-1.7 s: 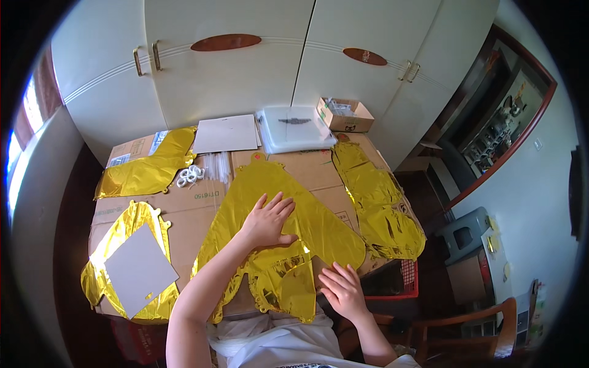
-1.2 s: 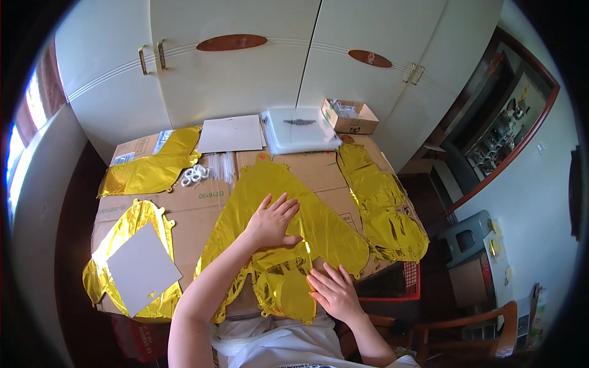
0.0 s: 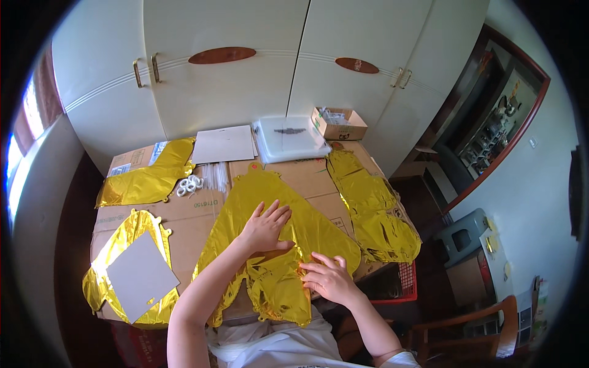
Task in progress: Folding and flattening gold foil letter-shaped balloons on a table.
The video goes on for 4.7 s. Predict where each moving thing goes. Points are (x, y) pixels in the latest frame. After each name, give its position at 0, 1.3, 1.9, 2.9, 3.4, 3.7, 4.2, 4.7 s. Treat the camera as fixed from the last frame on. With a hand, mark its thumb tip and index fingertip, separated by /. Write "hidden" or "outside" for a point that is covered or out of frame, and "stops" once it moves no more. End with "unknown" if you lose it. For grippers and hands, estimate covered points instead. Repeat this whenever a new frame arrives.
left hand: (291, 244)/(288, 209) (293, 285)/(302, 276) (292, 286)/(304, 276) (293, 286)/(304, 275) stops
right hand: (305, 288)/(304, 277) (305, 286)/(307, 267) (312, 298)/(307, 295) (315, 313)/(309, 311) (317, 317)/(310, 315) (320, 316)/(314, 314) (341, 253)/(351, 234) (334, 248)/(340, 230)

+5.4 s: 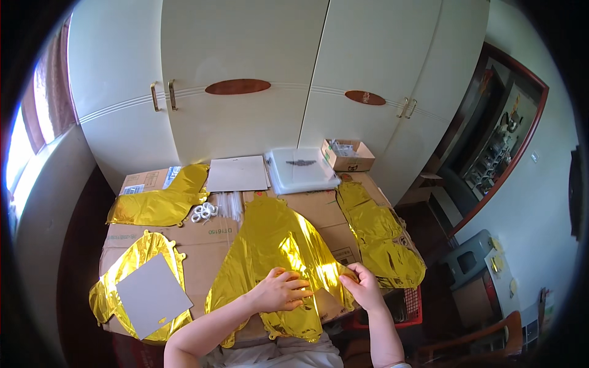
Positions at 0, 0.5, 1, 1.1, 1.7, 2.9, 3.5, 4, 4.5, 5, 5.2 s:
left hand: (301, 302)/(312, 292) (301, 303)/(302, 291) (299, 304)/(300, 290) (299, 304)/(300, 289) (301, 305)/(298, 269) (266, 285)/(255, 255) (263, 288)/(254, 259) (266, 279)/(260, 253) (287, 268)/(289, 258) (282, 272)/(283, 262) (282, 259)/(280, 251)
right hand: (339, 277)/(341, 272) (332, 260)/(329, 254) (318, 274)/(317, 256) (310, 273)/(307, 257) (317, 275)/(315, 257) (305, 260)/(303, 248) (296, 261)/(297, 247) (312, 283)/(309, 258) (327, 303)/(316, 286) (335, 283)/(337, 279) (307, 298)/(305, 288)

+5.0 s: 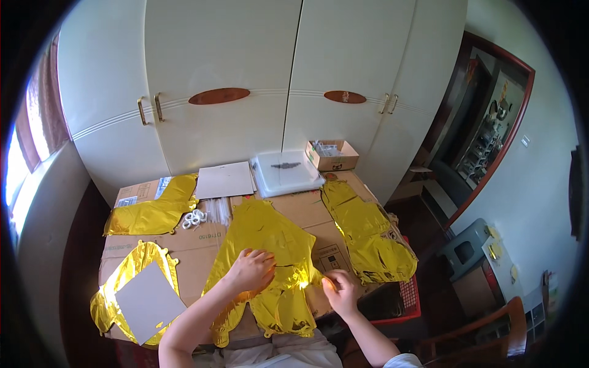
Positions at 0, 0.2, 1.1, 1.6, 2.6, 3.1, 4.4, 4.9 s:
left hand: (272, 272)/(272, 262) (270, 259)/(269, 252) (265, 275)/(260, 258) (261, 279)/(260, 261) unknown
right hand: (323, 280)/(325, 276) (296, 296)/(294, 286) (277, 313)/(275, 302) (297, 266)/(299, 252) (296, 276)/(294, 258) (298, 281)/(294, 258) (304, 290)/(294, 260) unknown

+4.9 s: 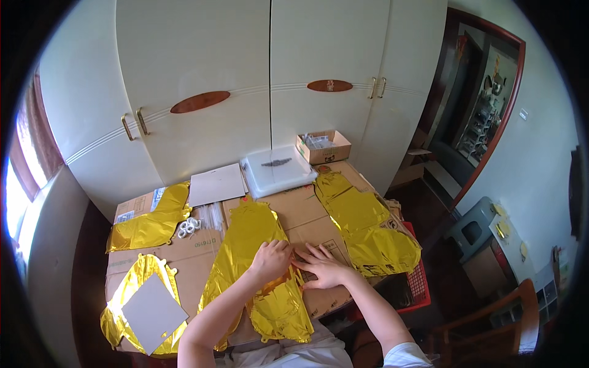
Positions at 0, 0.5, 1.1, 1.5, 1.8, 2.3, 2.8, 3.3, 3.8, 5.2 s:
left hand: (288, 258)/(290, 248) (283, 241)/(282, 234) (288, 249)/(278, 219) (289, 250)/(279, 218) (289, 250)/(280, 218) (289, 251)/(278, 218) (290, 251)/(279, 218) (284, 240)/(278, 216) (283, 239)/(283, 223) (292, 261)/(290, 232)

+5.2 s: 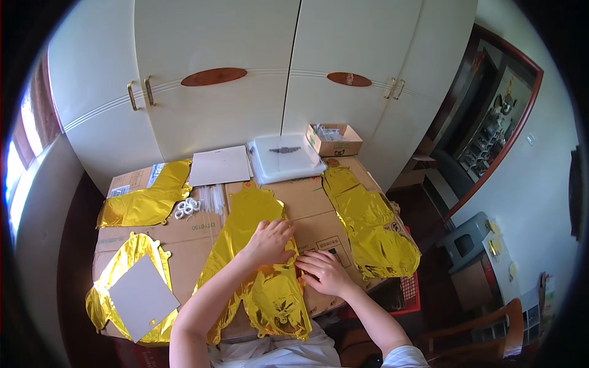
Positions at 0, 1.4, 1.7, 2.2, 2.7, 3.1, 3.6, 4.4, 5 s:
left hand: (293, 254)/(294, 223) (295, 270)/(297, 258) (291, 252)/(291, 240) (294, 238)/(287, 222) (290, 237)/(283, 209) (292, 254)/(282, 206) unknown
right hand: (303, 276)/(298, 262) (312, 286)/(305, 282) (312, 286)/(305, 282) (312, 286)/(305, 282) (312, 286)/(305, 282) (312, 287)/(307, 283) (308, 236)/(294, 228) (318, 260)/(302, 260) (323, 282)/(308, 281)

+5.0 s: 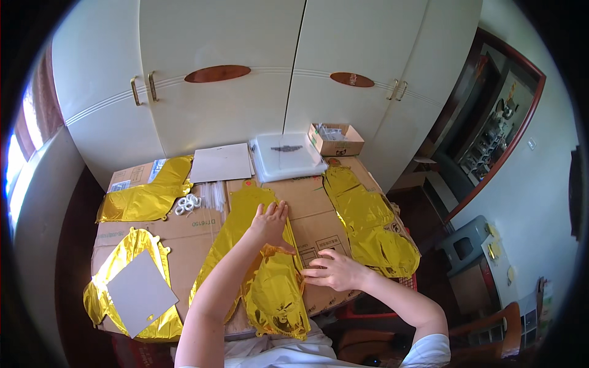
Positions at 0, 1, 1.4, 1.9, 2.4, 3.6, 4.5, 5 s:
right hand: (322, 281)/(307, 280) (316, 273)/(303, 266) (303, 269)/(293, 264) (245, 299)/(238, 282) (257, 298)/(253, 286) (300, 269)/(297, 257) (299, 269)/(296, 256) unknown

